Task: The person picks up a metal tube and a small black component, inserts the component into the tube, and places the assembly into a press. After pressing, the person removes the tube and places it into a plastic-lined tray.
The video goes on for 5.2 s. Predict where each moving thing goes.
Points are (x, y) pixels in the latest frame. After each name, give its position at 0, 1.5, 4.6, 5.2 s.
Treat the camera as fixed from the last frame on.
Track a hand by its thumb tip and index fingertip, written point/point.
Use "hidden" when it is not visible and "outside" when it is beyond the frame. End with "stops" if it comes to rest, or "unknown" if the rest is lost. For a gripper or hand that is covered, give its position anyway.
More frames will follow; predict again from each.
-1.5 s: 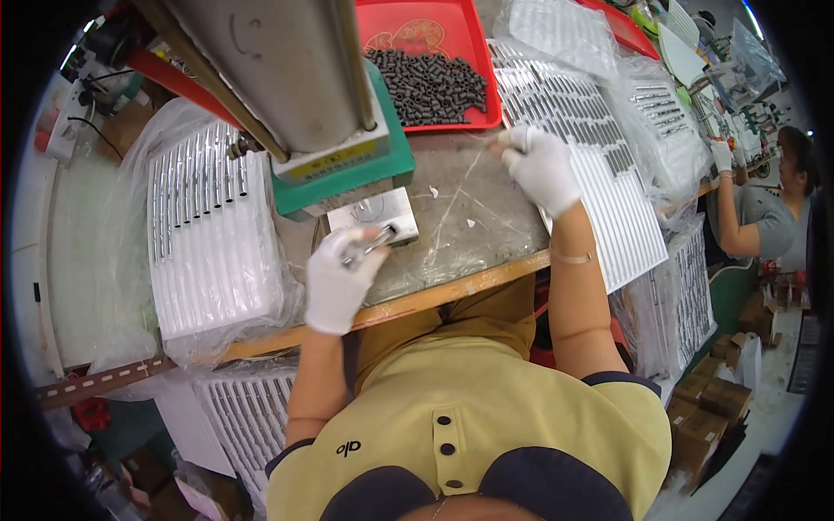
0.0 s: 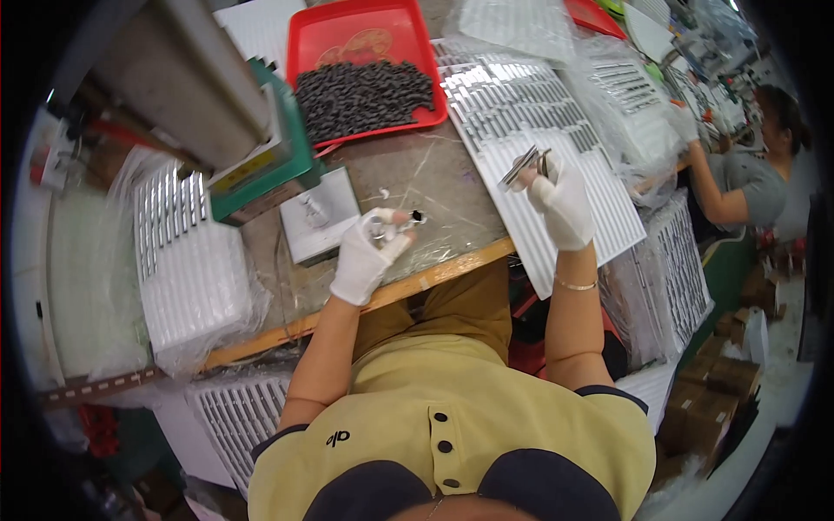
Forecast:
bunch of shiny metal tubes with black inserts: (394, 227) (324, 263) (364, 232) (340, 258)
small bunch of shiny metal tubes: (524, 167) (338, 255) hidden hidden
small bunch of shiny metal tubes: hidden hidden (582, 136) (376, 237)
left hand: (410, 237)/(405, 221) (351, 275)/(338, 262) (390, 234)/(384, 216) (374, 256)/(359, 243)
right hand: (525, 170)/(521, 176) (346, 256)/(336, 237) (573, 143)/(584, 144) (381, 237)/(379, 222)

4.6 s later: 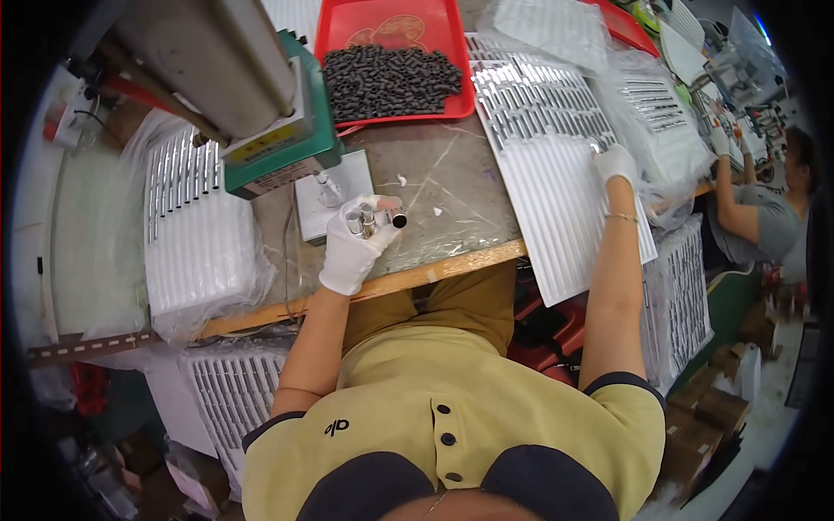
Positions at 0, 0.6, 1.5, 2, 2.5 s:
bunch of shiny metal tubes with black inserts: (374, 220) (347, 244) (287, 236) (316, 256) (147, 240)
small bunch of shiny metal tubes: (601, 145) (386, 227) (370, 199) (374, 233) (476, 117)
left hand: (401, 224)/(395, 205) (381, 245)/(368, 230) (294, 232)/(294, 219) (323, 258)/(308, 247) (157, 245)/(149, 245)
right hand: (591, 150)/(602, 153) (391, 227)/(390, 211) (350, 214)/(359, 185) (374, 249)/(375, 228) (478, 120)/(480, 116)

